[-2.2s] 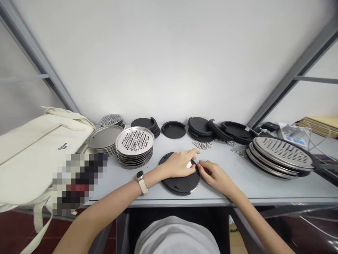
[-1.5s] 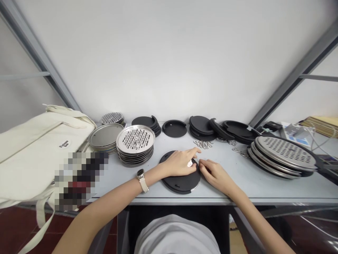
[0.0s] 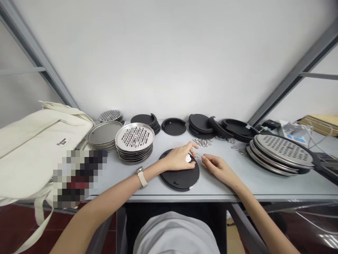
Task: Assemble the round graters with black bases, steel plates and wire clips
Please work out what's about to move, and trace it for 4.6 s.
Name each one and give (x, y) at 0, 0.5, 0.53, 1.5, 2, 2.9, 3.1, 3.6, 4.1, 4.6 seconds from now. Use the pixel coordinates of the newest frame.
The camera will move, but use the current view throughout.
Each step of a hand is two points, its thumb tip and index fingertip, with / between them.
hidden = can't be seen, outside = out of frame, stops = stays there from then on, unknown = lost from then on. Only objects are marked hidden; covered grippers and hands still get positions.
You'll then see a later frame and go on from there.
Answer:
right hand: (203, 158)/(209, 168) (199, 161)/(205, 170) (199, 161)/(205, 170) (199, 162)/(205, 171) (198, 163)/(204, 172) (197, 161)/(201, 171) (197, 161)/(200, 170) (198, 161)/(201, 172) (198, 162)/(203, 171) (198, 162)/(205, 170)

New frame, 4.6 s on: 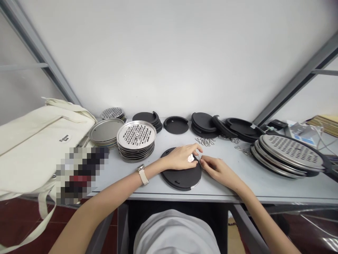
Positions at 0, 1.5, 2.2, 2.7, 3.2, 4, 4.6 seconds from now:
right hand: (201, 161)/(207, 170) (201, 162)/(206, 170) (202, 162)/(210, 169) (204, 163)/(213, 170) (207, 163)/(217, 170) (203, 163)/(210, 171) (207, 160)/(216, 169)

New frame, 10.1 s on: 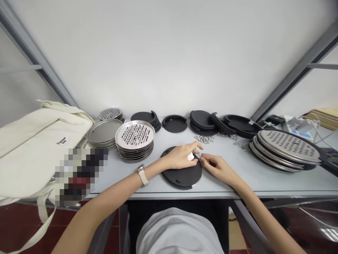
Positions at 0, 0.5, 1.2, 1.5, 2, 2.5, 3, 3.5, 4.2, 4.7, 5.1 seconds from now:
left hand: (197, 161)/(203, 150) (197, 162)/(205, 151) (197, 162)/(202, 148) (197, 163)/(202, 148) (197, 163)/(204, 150) (197, 163)/(203, 151) (197, 162)/(203, 152) (199, 162)/(199, 152) (191, 150)/(200, 150) (201, 163)/(198, 155) (201, 161)/(198, 155)

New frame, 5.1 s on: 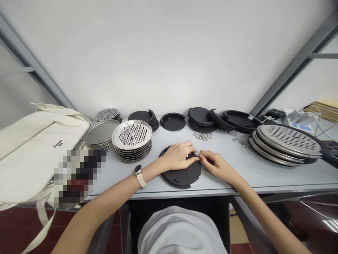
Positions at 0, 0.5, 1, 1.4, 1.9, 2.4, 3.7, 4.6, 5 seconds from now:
small metal wire clip: (198, 155) (200, 152) (196, 152) (196, 153) (199, 155) (190, 144) (193, 149) stops
left hand: (199, 159)/(196, 153) (197, 158)/(197, 151) (195, 157)/(199, 149) (194, 157)/(199, 149) (190, 151)/(198, 145) (187, 151)/(184, 149) (189, 154)/(193, 146) (191, 152)/(197, 141) (192, 154)/(198, 141)
right hand: (199, 157)/(206, 165) (203, 153)/(210, 162) (198, 155)/(203, 163) (198, 155)/(202, 164) (202, 156)/(209, 166) (192, 144)/(199, 153) (194, 153)/(200, 157) (195, 151)/(200, 158) (196, 153)/(203, 160)

